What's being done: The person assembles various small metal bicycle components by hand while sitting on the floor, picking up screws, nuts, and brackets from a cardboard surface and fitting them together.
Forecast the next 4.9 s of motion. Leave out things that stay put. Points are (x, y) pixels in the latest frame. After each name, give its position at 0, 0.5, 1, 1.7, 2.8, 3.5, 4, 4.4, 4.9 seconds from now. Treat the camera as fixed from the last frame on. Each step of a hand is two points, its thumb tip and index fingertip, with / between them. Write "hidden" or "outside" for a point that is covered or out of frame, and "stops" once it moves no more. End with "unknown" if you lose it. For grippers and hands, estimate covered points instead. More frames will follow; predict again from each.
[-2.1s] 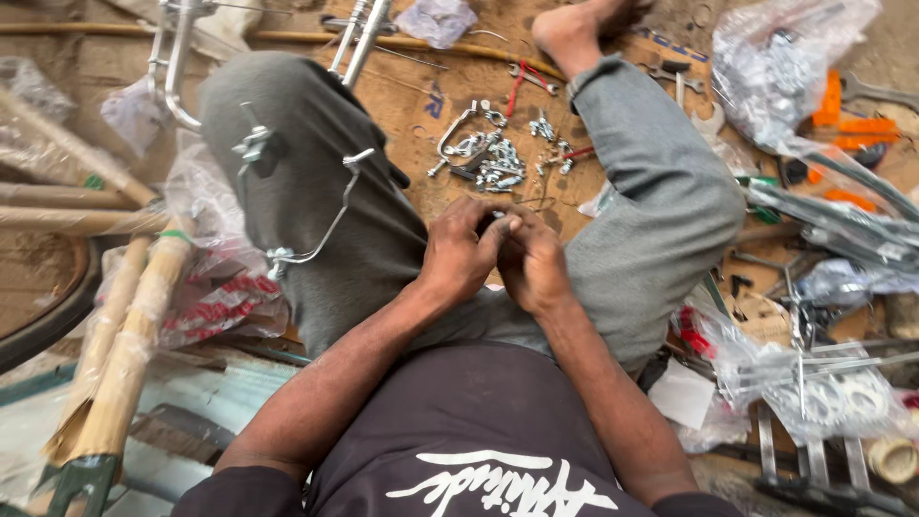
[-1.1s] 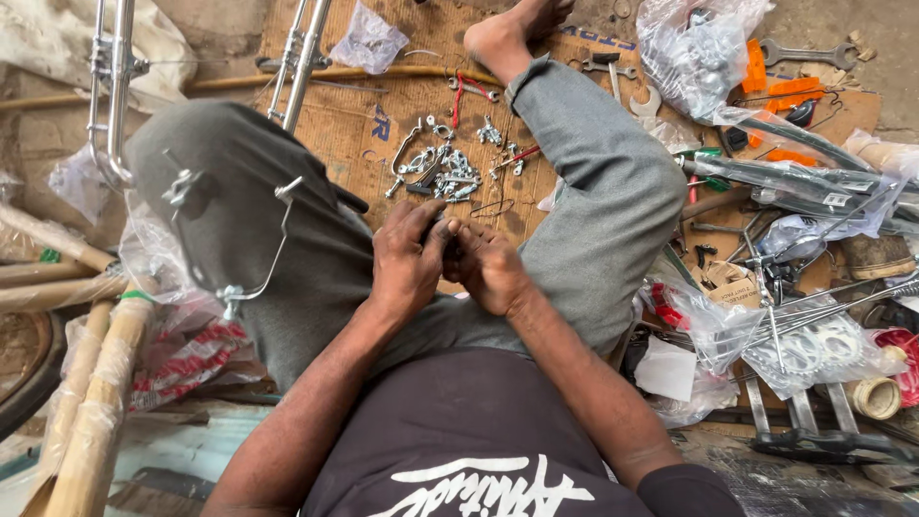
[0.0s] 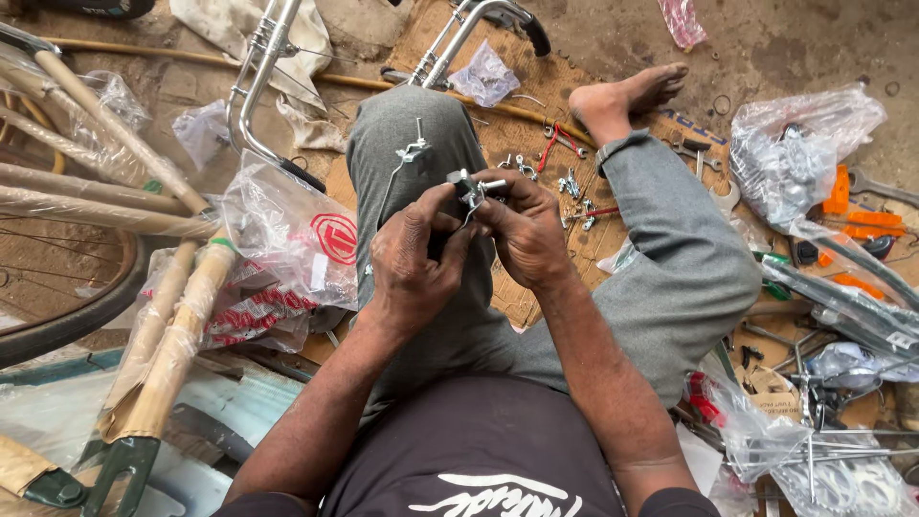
U-shaped metal brake stirrup: (402, 215) (393, 213) (392, 213) (398, 211) (410, 192) (407, 196) (424, 197) stops
left hand: (470, 226)/(446, 185) (474, 223)/(458, 181) (468, 221)/(461, 178) (470, 222)/(467, 206) (469, 209)/(462, 185) (471, 211)/(464, 187) (482, 209)/(472, 180) (485, 210)/(475, 182) (488, 212)/(479, 187)
right hand: (482, 203)/(477, 180) (486, 202)/(472, 181) (484, 212)/(485, 204) (490, 209)/(491, 209) (530, 211)/(523, 200) (494, 188)/(495, 168) (495, 186)/(500, 167) (497, 192)/(505, 175) (498, 193)/(512, 184)

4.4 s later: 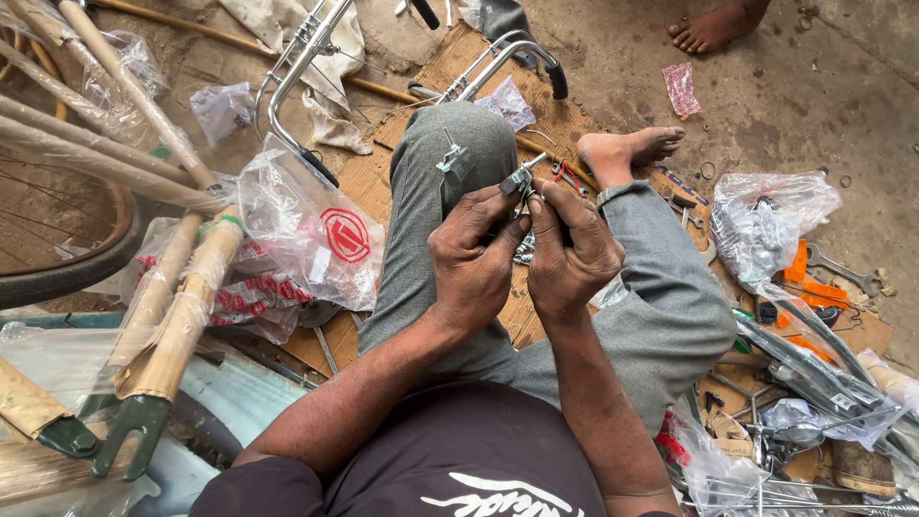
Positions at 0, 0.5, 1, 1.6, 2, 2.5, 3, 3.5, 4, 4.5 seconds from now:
U-shaped metal brake stirrup: (467, 198) (469, 199) (470, 198) (468, 201) (473, 195) (467, 196) (465, 192) (485, 195) (512, 218) (511, 283)
black brake pad with bolt: (514, 182) (517, 183) (519, 186) (520, 192) (522, 188) (517, 191) (515, 191) (521, 200) (516, 196) (517, 263)
left hand: (526, 218)/(523, 189) (528, 220)/(525, 195) (527, 221)/(526, 194) (525, 224)/(524, 196) (524, 226)/(520, 207) (523, 225)/(522, 207) (520, 223)/(524, 209) (526, 232)/(526, 199) (487, 144)/(544, 203) (500, 225)/(534, 273)
right hand: (538, 203)/(550, 187) (536, 205)/(551, 198) (536, 206)/(541, 196) (558, 212)/(548, 195) (540, 225)/(534, 206) (523, 204)/(536, 212) (524, 199)/(540, 211) (538, 206)/(530, 224) (539, 190)/(540, 194) (509, 229)/(506, 227)

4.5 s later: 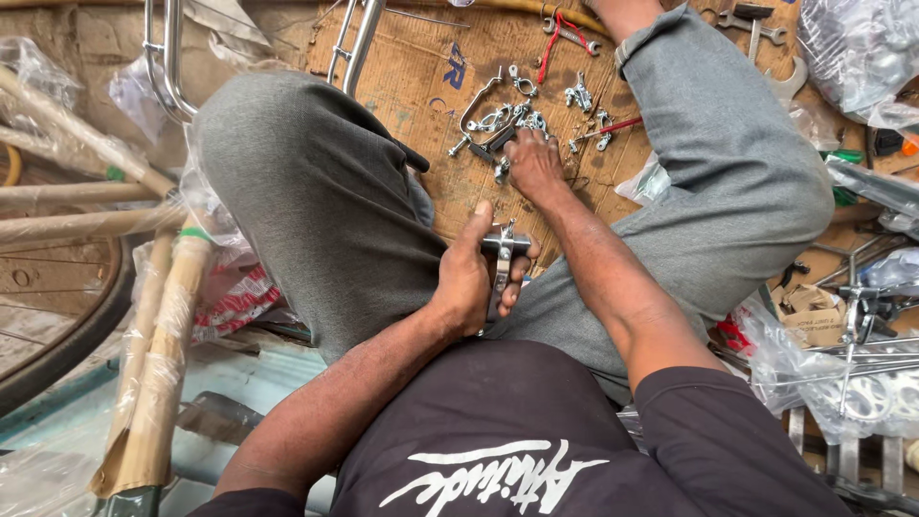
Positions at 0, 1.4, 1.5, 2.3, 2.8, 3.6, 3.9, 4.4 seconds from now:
U-shaped metal brake stirrup: (501, 273) (505, 262) (502, 254) (524, 277) (519, 298) (526, 296) (534, 299) (544, 296)
black brake pad with bolt: (505, 246) (508, 235) (508, 231) (501, 243) (515, 251) (540, 265) (533, 258) (526, 256)
small steel wrench: (503, 167) (516, 286) (505, 294) (568, 270) (563, 285) (578, 273) stops
left hand: (475, 204)/(530, 251) (484, 205)/(526, 235) (482, 200)/(523, 231) (519, 230)/(532, 266) (525, 248)/(535, 296) (524, 222)/(550, 291) (545, 239)/(548, 301) (550, 253)/(551, 297)
right hand: (520, 156)/(516, 153) (518, 342)/(515, 327) (508, 351)/(488, 336) (602, 245)/(596, 247) (547, 295)/(561, 284) (578, 274)/(584, 270) (569, 283)/(580, 266) (570, 277)/(576, 266)

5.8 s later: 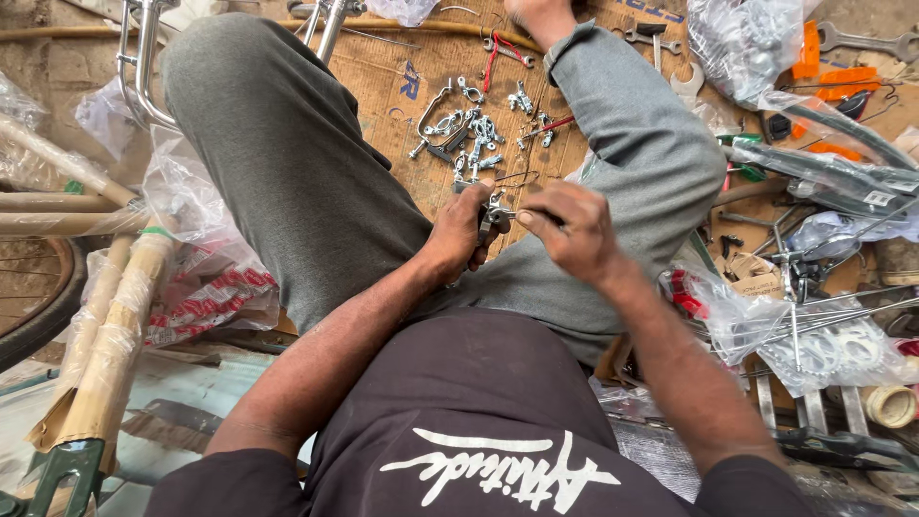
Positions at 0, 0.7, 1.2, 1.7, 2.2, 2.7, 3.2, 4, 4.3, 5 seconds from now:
U-shaped metal brake stirrup: (485, 225) (487, 224) (482, 220) (477, 229) (469, 218) (506, 167) (495, 205) (500, 182) (514, 191) (486, 155)
black brake pad with bolt: (477, 198) (478, 196) (461, 185) (489, 209) (481, 203) (543, 138) hidden hidden hidden hidden
small steel wrench: (517, 214) (510, 211) (512, 207) (568, 168) (514, 191) (537, 187) (531, 200) (532, 180) (538, 179) (563, 170)
left hand: (479, 180)/(496, 219) (482, 179)/(501, 226) (473, 175)/(493, 218) (449, 155)/(517, 199) (452, 151)/(497, 221) (478, 196)/(520, 188) (495, 179)/(501, 209) (498, 210)/(498, 199) (508, 205)/(521, 206) (492, 176)/(499, 165)
right hand: (521, 208)/(526, 208) (511, 206)/(520, 199) (502, 204)/(516, 213) (562, 182)/(562, 175) (531, 186)/(509, 179) (573, 171)/(525, 179) (514, 206)/(521, 177) (506, 181)/(514, 160) (505, 186)/(514, 160) (533, 180)/(530, 157)

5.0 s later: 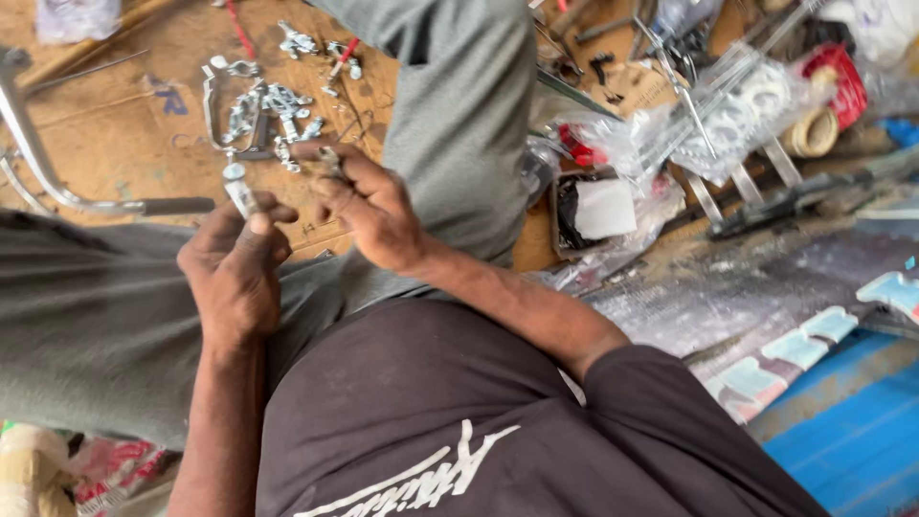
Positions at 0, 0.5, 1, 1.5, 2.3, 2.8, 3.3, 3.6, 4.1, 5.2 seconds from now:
U-shaped metal brake stirrup: (244, 198) (282, 185) (305, 185) (336, 197) (344, 203) (342, 206) (378, 242) (381, 232) (377, 250) (330, 226)
black brake pad with bolt: hidden (190, 221) (230, 272) (238, 270) (251, 268) hidden hidden hidden hidden (278, 203)
small steel wrench: (329, 162) (324, 180) (301, 218) (311, 217) (335, 221) (317, 260) (321, 231) (385, 215) (371, 231) (359, 220)
left hand: (264, 216)/(270, 196) (311, 232)/(299, 215) (321, 247)/(303, 219) (324, 241)/(315, 221) (335, 255)/(325, 239) (317, 237)/(307, 219) (373, 270)/(348, 259) (370, 269)/(345, 252) (368, 285)/(351, 270) (250, 205)/(277, 209)
right hand: (306, 193)/(285, 174) (321, 211)/(306, 174) (318, 221)/(312, 205) (313, 220)/(300, 200) (350, 212)/(343, 208) (350, 294)/(333, 273) (298, 193)/(325, 195) (371, 184)/(380, 196) (373, 238)/(371, 238) (357, 191)/(332, 206)

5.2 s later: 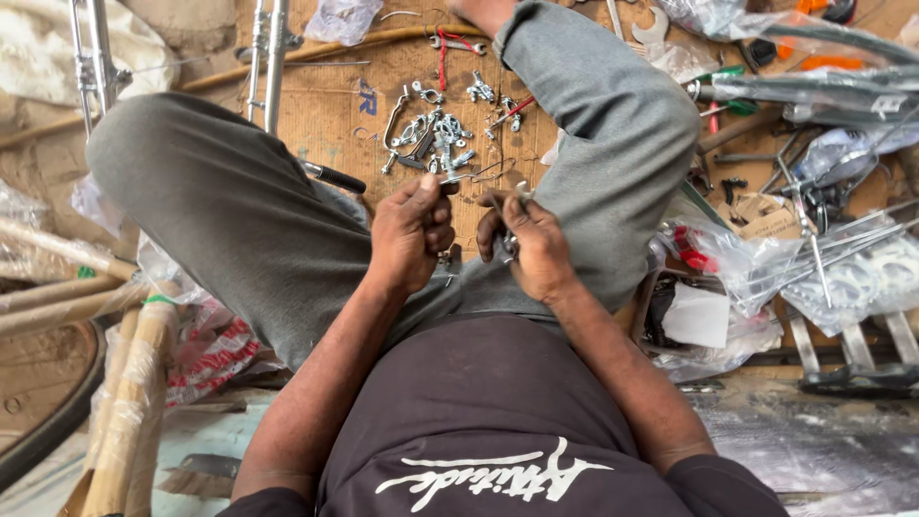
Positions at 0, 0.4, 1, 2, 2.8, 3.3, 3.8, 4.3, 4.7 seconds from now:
U-shaped metal brake stirrup: (447, 223) (415, 170) (875, 253) (758, 193) stops
small steel wrench: (514, 223) (511, 207) hidden hidden (455, 169) (455, 169) hidden hidden hidden
black brake pad with bolt: (412, 164) (412, 164) (412, 164) (412, 164) (415, 120) (420, 114) (439, 126) (427, 126) (432, 135)
left hand: (428, 179)/(444, 190) (406, 164)/(407, 188) (410, 183)/(408, 181) (315, 55)/(308, 63) (342, 76)/(336, 74) (418, 81)/(417, 74) (431, 92)/(427, 96) (426, 86)/(419, 93) (429, 97)/(418, 100)
right hand: (514, 199)/(484, 205) (490, 193)/(467, 200) outside (474, 116)/(464, 114) (417, 127)/(417, 119) (444, 83)/(421, 90) (450, 96)/(432, 96) (447, 112)/(434, 105) (435, 105)/(425, 111)

